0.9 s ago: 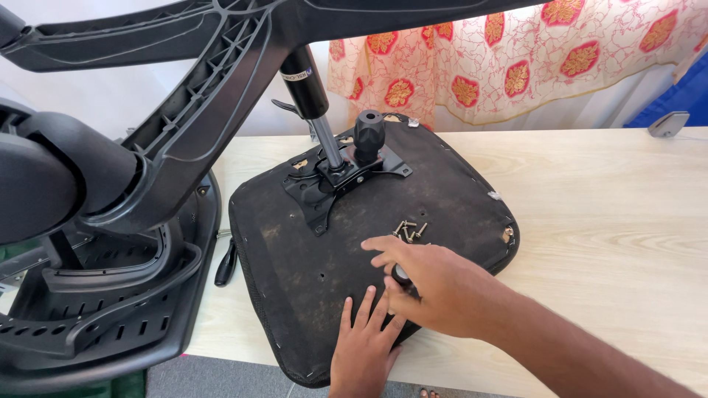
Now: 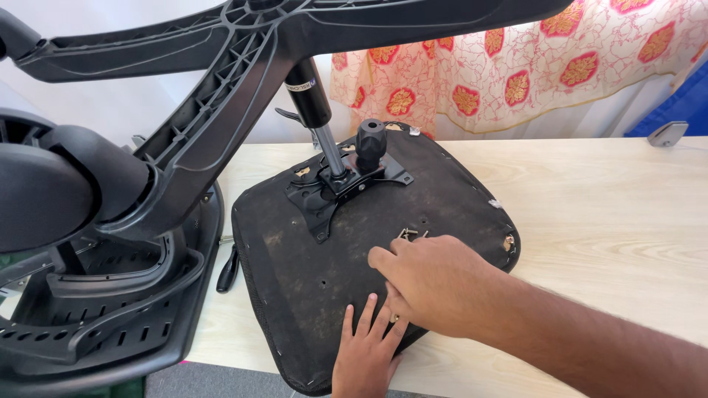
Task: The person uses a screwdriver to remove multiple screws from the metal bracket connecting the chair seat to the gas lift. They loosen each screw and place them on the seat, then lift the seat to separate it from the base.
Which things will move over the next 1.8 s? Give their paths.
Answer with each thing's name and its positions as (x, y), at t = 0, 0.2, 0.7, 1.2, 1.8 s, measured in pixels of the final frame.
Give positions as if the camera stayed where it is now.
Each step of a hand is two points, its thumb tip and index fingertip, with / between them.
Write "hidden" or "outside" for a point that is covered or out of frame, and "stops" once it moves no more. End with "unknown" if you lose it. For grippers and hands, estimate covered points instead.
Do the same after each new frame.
right hand: (384, 290)/(388, 271) (391, 306)/(395, 288) (385, 299)/(381, 279) (384, 298)/(391, 279) (387, 286)/(386, 271)

